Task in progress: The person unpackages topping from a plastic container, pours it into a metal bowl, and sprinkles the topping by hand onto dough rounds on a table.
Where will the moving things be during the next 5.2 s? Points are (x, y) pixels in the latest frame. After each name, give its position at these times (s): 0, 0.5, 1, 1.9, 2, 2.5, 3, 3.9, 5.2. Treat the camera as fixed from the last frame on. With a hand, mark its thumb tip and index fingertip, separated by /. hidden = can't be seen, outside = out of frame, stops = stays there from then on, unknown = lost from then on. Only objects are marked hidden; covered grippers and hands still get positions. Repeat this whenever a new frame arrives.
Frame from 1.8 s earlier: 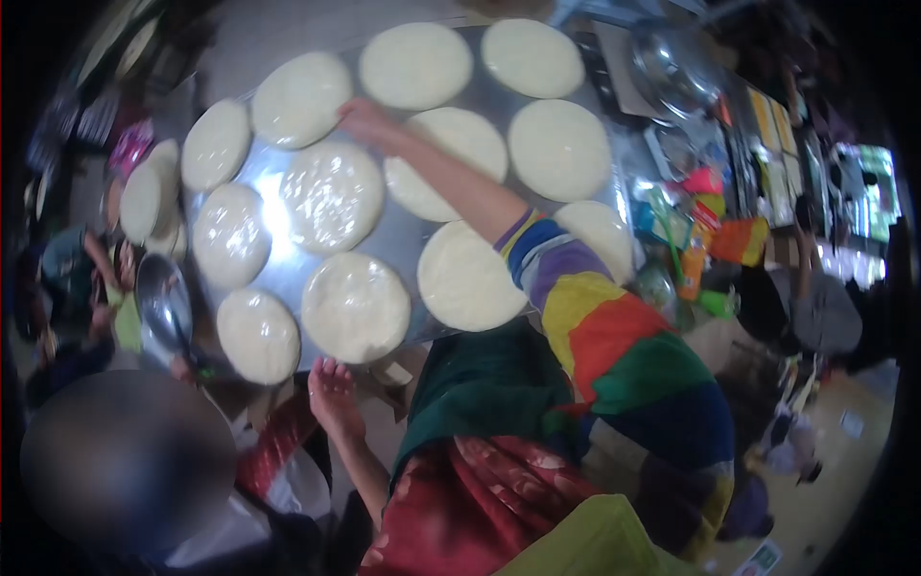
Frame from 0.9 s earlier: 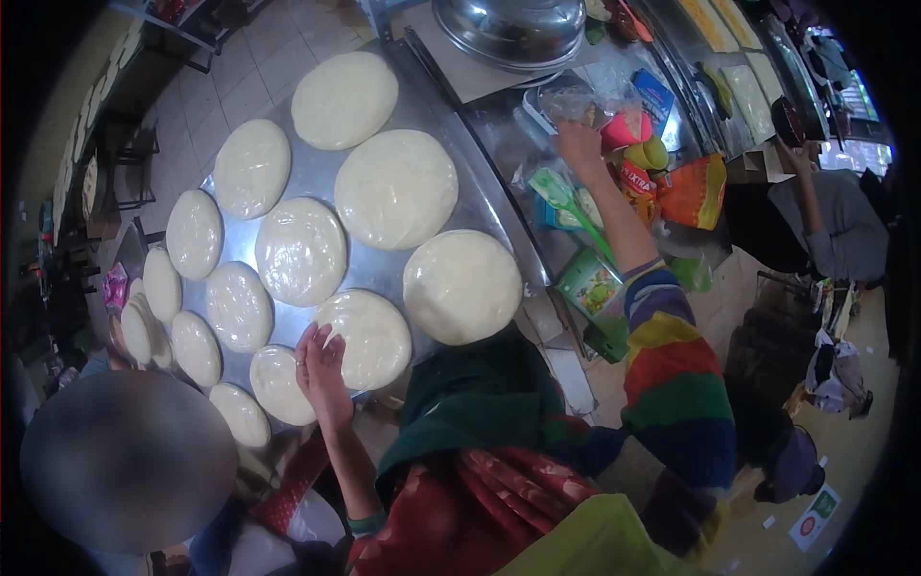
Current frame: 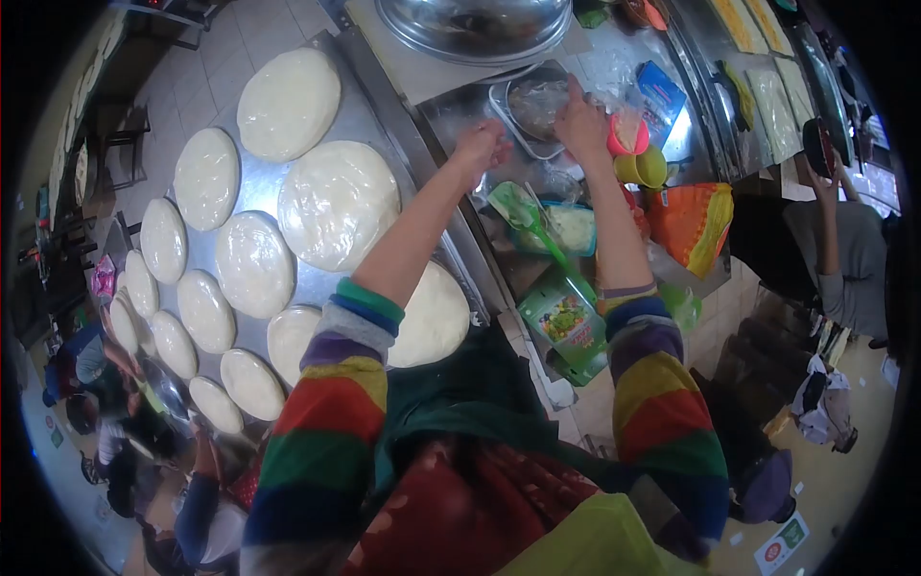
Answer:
clear square plastic container: (534, 111) (509, 120) (513, 132) (484, 422) (473, 443) (447, 488) (517, 465) (582, 381) (584, 378)
round metal bowl of topping: (538, 108) (511, 123) (516, 134) (497, 429) (483, 447) (453, 496) (522, 470) (585, 382) (586, 380)
clear plastic glove: (540, 105) (509, 120) (516, 130) (494, 430) (481, 448) (454, 491) (523, 461) (585, 376) (587, 369)
left hand: (502, 123)/(504, 123) (470, 125)/(464, 124) (474, 138)/(467, 140) (402, 425)/(427, 413) (391, 451)/(409, 437) (391, 491)/(397, 486) (463, 467)/(467, 463) (560, 376)/(550, 372) (576, 381)/(575, 364)
right hand: (563, 111)/(574, 80) (549, 110)/(553, 99) (553, 111)/(562, 103) (545, 423)/(546, 388) (529, 444)/(533, 412) (485, 496)/(482, 478) (560, 469)/(561, 451) (619, 379)/(623, 362) (621, 378)/(628, 362)

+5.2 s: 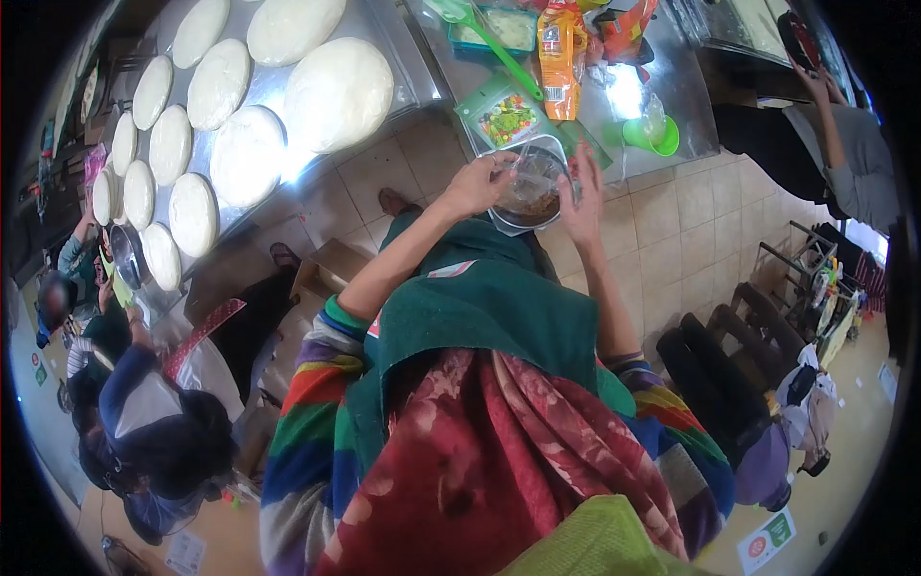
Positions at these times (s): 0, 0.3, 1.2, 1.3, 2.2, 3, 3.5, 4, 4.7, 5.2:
clear square plastic container: (527, 184) (523, 182) (528, 186) (529, 187) (537, 177) (536, 177) (539, 176) (540, 177) (543, 178) (548, 175)
round metal bowl of topping: (528, 186) (525, 189) (528, 187) (529, 187) (535, 177) (535, 176) (537, 178) (542, 182) (460, 152) (477, 161)
clear plastic glove: (531, 176) (520, 173) (523, 183) (524, 183) (539, 180) (538, 177) (539, 179) (542, 183) (459, 147) (463, 157)
left hand: (512, 175)/(512, 160) (514, 176)/(515, 160) (501, 166)/(495, 157) (499, 164)/(493, 154) (498, 162)/(488, 158) (504, 161)/(495, 146) (503, 164)/(500, 147) (517, 164)/(516, 146) (428, 143)/(441, 149) (450, 157)/(470, 162)
right hand: (571, 175)/(578, 156) (528, 158)/(534, 169) (536, 155)/(535, 171) (542, 156)/(538, 172) (580, 173)/(574, 186) (578, 182)/(571, 188) (585, 185)/(577, 192) (586, 190)/(580, 193) (592, 187)/(584, 192) (579, 180)/(576, 184)

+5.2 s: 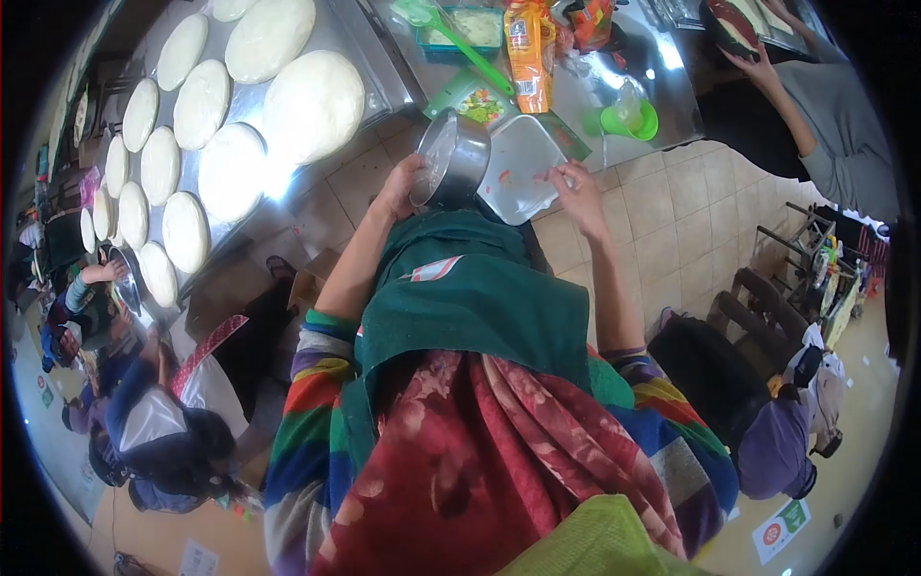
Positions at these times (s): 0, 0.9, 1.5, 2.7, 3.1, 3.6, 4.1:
clear square plastic container: (521, 170) (522, 173) outside outside stops
round metal bowl of topping: (450, 161) (456, 167) (326, 215) (243, 320) (255, 341) (248, 363) (248, 390)
clear plastic glove: (436, 158) (453, 161) (322, 205) (224, 351) (224, 389) (205, 332) hidden
left hand: (423, 160)/(444, 164) (424, 163)/(441, 170) (293, 235)/(303, 219) (217, 330)/(220, 313) (227, 348)/(230, 333) (222, 366)/(228, 352) (215, 390)/(231, 369)
right hand: (553, 172)/(551, 177) (551, 169)/(534, 147) outside (243, 360)/(229, 352) (229, 392)/(222, 380) (186, 330)/(183, 311) (234, 374)/(226, 362)

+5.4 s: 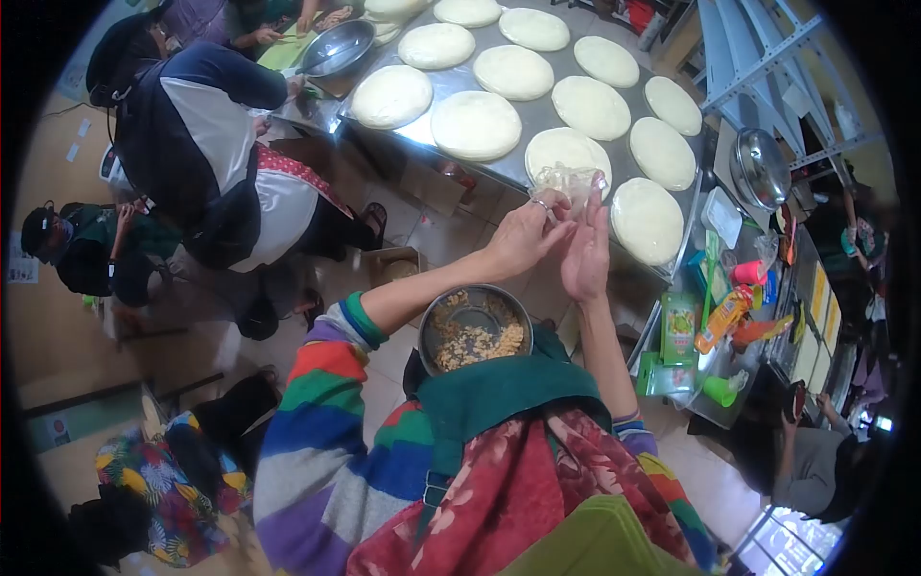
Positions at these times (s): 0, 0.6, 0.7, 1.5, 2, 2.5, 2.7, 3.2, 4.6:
round metal bowl of topping: (476, 333) (474, 331) (474, 329) (474, 321) (473, 321) (473, 317) (470, 319) (470, 328) (523, 267)
clear plastic glove: (566, 192) (560, 193) (569, 190) (570, 195) (566, 199) (560, 209) (566, 211) (564, 222) (604, 297)
left hand: (570, 229)/(563, 208) (572, 228)/(570, 216) (571, 231)/(566, 220) (573, 232)/(568, 224) (571, 242)/(571, 238) (568, 259)/(562, 253) (572, 268)/(568, 261) (579, 272)/(582, 266) (497, 246)/(501, 223)
right hand: (602, 208)/(591, 176) (587, 209)/(581, 190) (594, 205)/(583, 183) (608, 182)/(567, 164) (572, 187)/(582, 165) (536, 223)/(535, 198) (543, 226)/(537, 209) (555, 219)/(554, 182) (581, 271)/(574, 241)

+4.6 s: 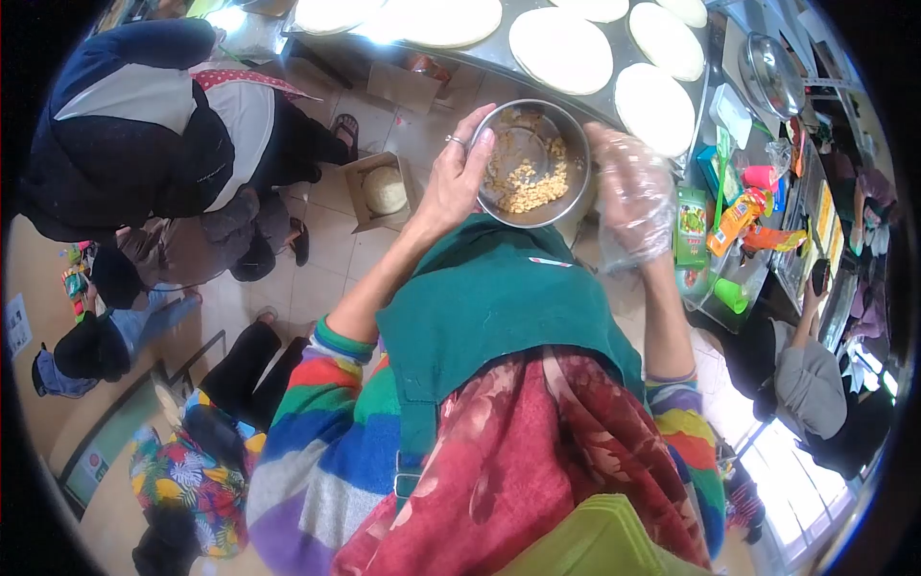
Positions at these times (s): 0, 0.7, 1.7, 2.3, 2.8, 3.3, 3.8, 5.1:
round metal bowl of topping: (528, 163) (549, 177) (614, 108) (541, 99) (564, 92) (601, 89) (659, 101) (573, 95)
clear plastic glove: (635, 199) (564, 220) (719, 140) (685, 100) (658, 111) (674, 139) (655, 139) (682, 158)
left hand: (493, 139)/(494, 111) (525, 145)/(522, 126) (591, 73)/(586, 75) (504, 78)/(512, 82) (528, 65)/(531, 73) (570, 57)/(563, 57) (641, 72)/(632, 62) (543, 69)/(537, 71)
right hand: (603, 166)/(593, 129) (525, 212)/(531, 198) (698, 112)/(692, 107) (666, 77)/(665, 78) (645, 95)/(637, 88) (660, 118)/(657, 114) (633, 124)/(627, 115) (670, 136)/(662, 131)

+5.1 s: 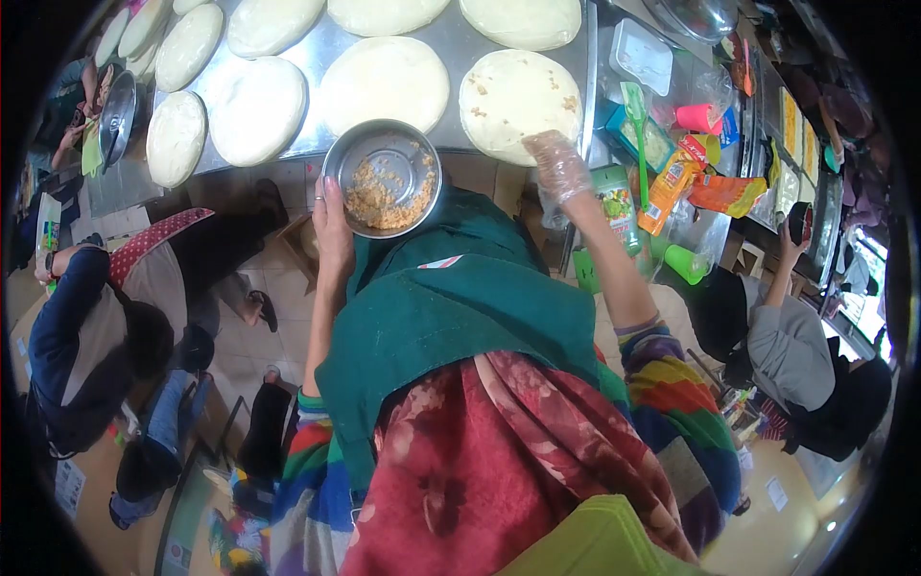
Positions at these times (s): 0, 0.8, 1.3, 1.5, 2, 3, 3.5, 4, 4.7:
round metal bowl of topping: (381, 179) (390, 183) (396, 183) (404, 177) (451, 161) (423, 173) (396, 186) (404, 188) (401, 198)
clear plastic glove: (558, 170) (542, 97) (551, 107) (565, 118) (465, 185) (585, 95) (581, 127) (592, 128) (536, 149)
left hand: (329, 182)/(338, 167) (335, 187)/(346, 169) (343, 185)/(349, 166) (350, 177)/(355, 158) (401, 149)/(404, 130) (370, 166)/(376, 150) (343, 190)/(350, 171) (349, 191)/(355, 172) (347, 200)/(352, 180)
right hand: (536, 147)/(526, 143) (513, 84)/(512, 79) (526, 95)/(518, 91) (537, 102)/(531, 99) (431, 189)/(418, 173) (544, 79)/(541, 76) (548, 114)/(549, 110) (562, 112)/(559, 108) (516, 132)/(501, 120)

